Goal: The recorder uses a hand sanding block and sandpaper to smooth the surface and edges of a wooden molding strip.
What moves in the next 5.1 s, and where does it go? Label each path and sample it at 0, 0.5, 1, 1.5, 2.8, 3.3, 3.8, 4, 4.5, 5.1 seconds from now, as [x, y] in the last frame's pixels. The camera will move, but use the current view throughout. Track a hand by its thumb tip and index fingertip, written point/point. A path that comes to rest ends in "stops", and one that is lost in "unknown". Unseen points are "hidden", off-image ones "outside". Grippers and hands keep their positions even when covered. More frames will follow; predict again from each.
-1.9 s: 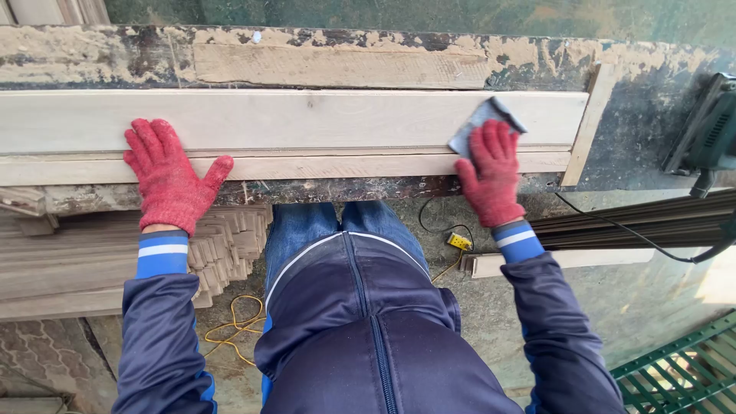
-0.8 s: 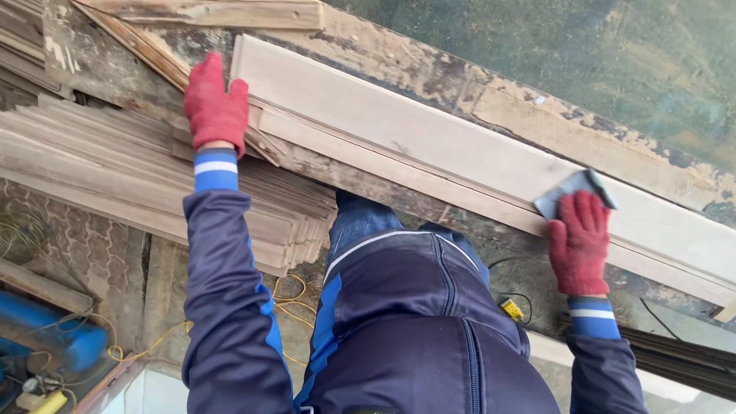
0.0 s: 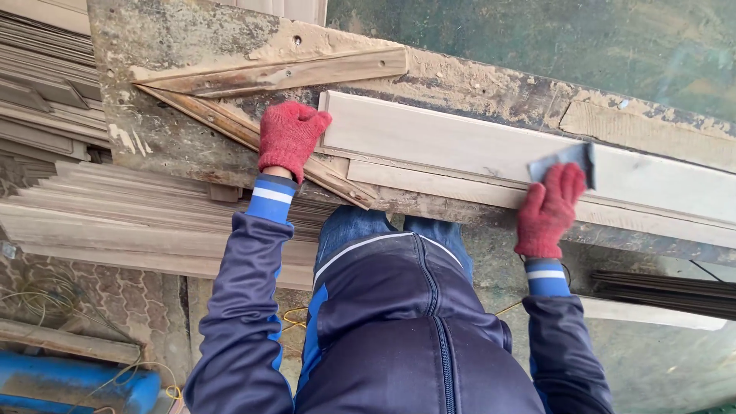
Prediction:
long pale wooden molding strip: [609, 178] [588, 196] [576, 206] [536, 220] [509, 202] [505, 186] [498, 183] [496, 190] [504, 194] [487, 196]
folded blue-gray sandpaper: [563, 167] [431, 168] [423, 183] [403, 190] [291, 158] [350, 156] [345, 182] [300, 179] [320, 181] [307, 172]
left hand: [331, 114]/[315, 115] [297, 126]/[289, 132] [306, 186]/[303, 193] [290, 186]/[296, 192] [289, 185]/[297, 192] [295, 191]/[296, 196] [289, 195]/[293, 194] stops
right hand: [534, 189]/[552, 164] [413, 185]/[420, 167] [413, 213]/[412, 183] [384, 244]/[397, 186] [267, 213]/[273, 158] [318, 207]/[336, 154] [323, 233]/[327, 183] [287, 231]/[286, 181] [307, 233]/[303, 184] [295, 233]/[289, 180]

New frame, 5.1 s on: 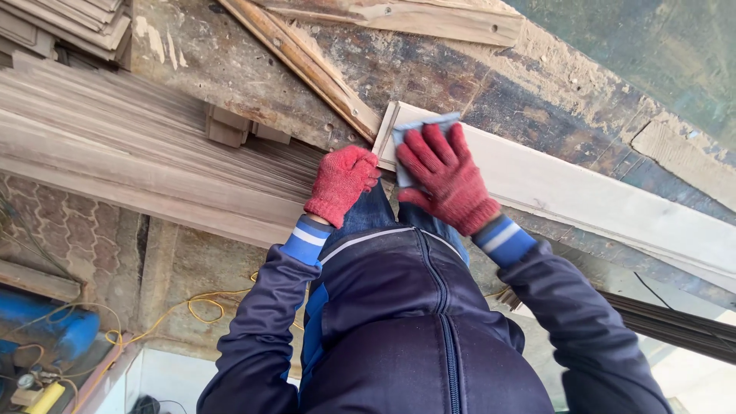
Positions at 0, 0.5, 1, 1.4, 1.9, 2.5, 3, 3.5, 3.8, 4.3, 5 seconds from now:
long pale wooden molding strip: [598, 207] [596, 211] [590, 207] [592, 206] [592, 205] [595, 208] [594, 205] [599, 202] [600, 199] [631, 202] [666, 206]
folded blue-gray sandpaper: [423, 144] [396, 140] [398, 143] [379, 138] [471, 158] [403, 135] [414, 149] [394, 134] [446, 155] [548, 166] [592, 164]
right hand: [394, 205]/[399, 148] [376, 211]/[374, 149] [379, 212]/[375, 154] [358, 209]/[357, 149] [433, 218]/[446, 166] [374, 207]/[383, 150] [387, 212]/[391, 150] [348, 204]/[368, 132] [380, 213]/[420, 150] [497, 191]/[539, 152] [535, 181]/[580, 148]

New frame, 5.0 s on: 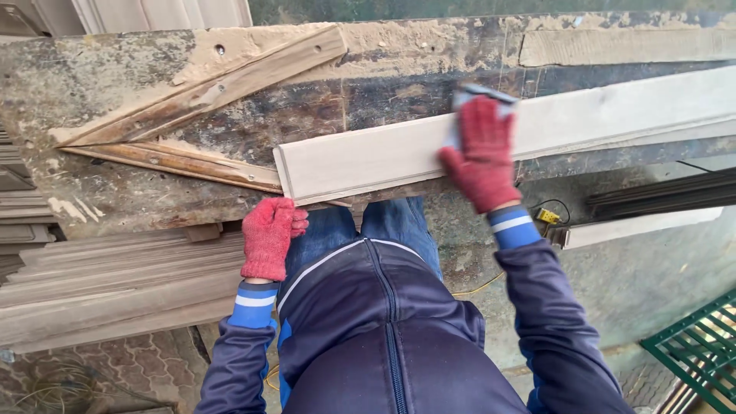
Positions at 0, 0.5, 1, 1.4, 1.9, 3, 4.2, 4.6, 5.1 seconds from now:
long pale wooden molding strip: [563, 121] [553, 122] [553, 131] [545, 133] [540, 146] [497, 167] [597, 160] [658, 191] [664, 210]
folded blue-gray sandpaper: [481, 113] [370, 159] [394, 158] [472, 153] [475, 163] [337, 179] [502, 132] [555, 137] [441, 201]
left hand: [287, 202]/[291, 204] [284, 203]/[286, 205] [286, 200]/[288, 202] [282, 202]/[284, 205] [278, 203]/[280, 207] [281, 213]/[285, 213] [265, 205]/[249, 155] [284, 98]/[354, 63] [259, 144]/[331, 83]
right hand: [441, 151]/[462, 104] [348, 224]/[348, 162] [369, 225]/[371, 164] [440, 211]/[448, 152] [463, 189]/[457, 169] [322, 218]/[315, 180] [484, 150]/[500, 109] [517, 162]/[553, 111] [384, 269]/[425, 179]

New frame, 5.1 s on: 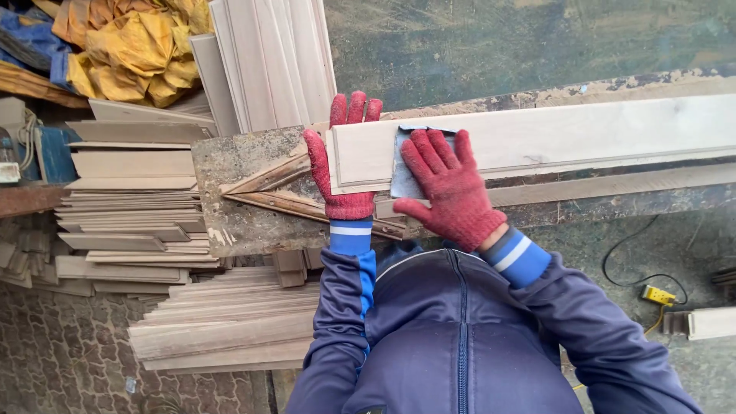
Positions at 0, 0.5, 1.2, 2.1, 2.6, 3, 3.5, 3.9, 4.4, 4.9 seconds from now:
long pale wooden molding strip: [609, 132] [619, 128] [708, 127] [690, 113] [666, 110] [645, 124] [642, 122] [602, 127] [659, 122] outside
folded blue-gray sandpaper: [419, 159] [485, 132] [618, 125] [509, 115] [451, 153] [494, 168] [428, 179] [441, 157] [541, 113] [662, 125]
left hand: [306, 136]/[339, 99] [303, 137]/[342, 98] [326, 135]/[354, 100] [334, 133]/[360, 100] [313, 133]/[341, 103] [307, 134]/[335, 105] [321, 133]/[351, 110] [310, 138]/[340, 117] [319, 135]/[346, 108] [456, 118]/[495, 87]
right hand: [388, 213]/[405, 146] [455, 174]/[479, 122] [595, 139]/[621, 113] [480, 136]/[495, 95] [428, 193]/[433, 142] [466, 213]/[477, 157] [407, 217]/[409, 169] [418, 183]/[423, 140] [509, 133]/[531, 99] [648, 142]/[670, 108]

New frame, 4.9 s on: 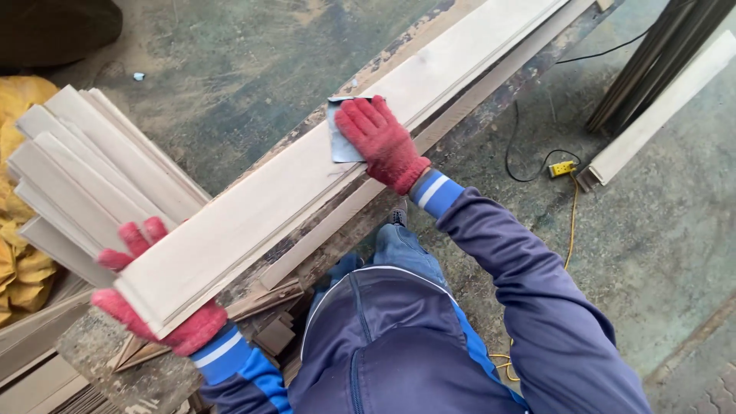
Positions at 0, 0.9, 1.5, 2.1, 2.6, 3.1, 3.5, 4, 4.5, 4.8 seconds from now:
long pale wooden molding strip: [408, 86] [372, 137] [362, 134] [366, 131] [360, 148] [431, 12] [357, 114] [345, 142] [353, 140] [335, 170]
folded blue-gray sandpaper: [350, 128] [430, 57] [460, 30] [387, 88] [423, 68] [356, 42] [256, 224] [241, 257] [245, 256] [382, 91]
left hand: [92, 309]/[104, 261] [280, 249]/[244, 246] [287, 226]/[251, 229] [296, 230]/[251, 217] [244, 248]/[212, 237] [279, 193]/[270, 174] [240, 248]/[210, 243] [261, 261]/[212, 253] [234, 262]/[227, 251] [266, 273]/[224, 264]
right hand: [356, 143]/[338, 116] [421, 90]/[421, 48] [436, 66]/[447, 25] [378, 127]/[363, 97] [394, 96]/[392, 63] [347, 82]/[344, 37] [274, 249]/[241, 219] [262, 274]/[230, 259] [267, 275]/[235, 265] [376, 118]/[367, 88]

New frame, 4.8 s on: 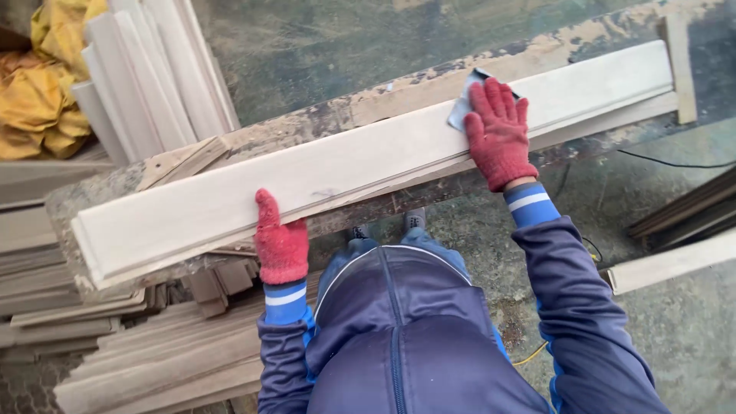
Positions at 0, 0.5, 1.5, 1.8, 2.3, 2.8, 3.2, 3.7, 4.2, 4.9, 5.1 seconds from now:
long pale wooden molding strip: [397, 152] [407, 154] [422, 166] [424, 156] [417, 161] [430, 163] [427, 163] stops
folded blue-gray sandpaper: [476, 99] [542, 91] [518, 107] [469, 126] [444, 128] [488, 144] [497, 135] [584, 62] [551, 92] [507, 131] hidden
left hand: [292, 216]/[263, 191] [262, 199]/[270, 191] [320, 197]/[318, 197] [381, 145]/[354, 124] [365, 146]/[341, 123] [364, 152]/[341, 132] [365, 152]/[342, 132] [367, 155]/[345, 135] [369, 154]/[343, 137] stops
right hand: [458, 122]/[463, 90] [523, 103]/[533, 78] [499, 124]/[516, 99] [462, 141]/[469, 117] [457, 142]/[444, 117] [495, 157]/[487, 129] [504, 150]/[497, 125] [524, 90]/[538, 67] [510, 109]/[518, 72] [453, 148]/[454, 110] [506, 119]/[514, 81]

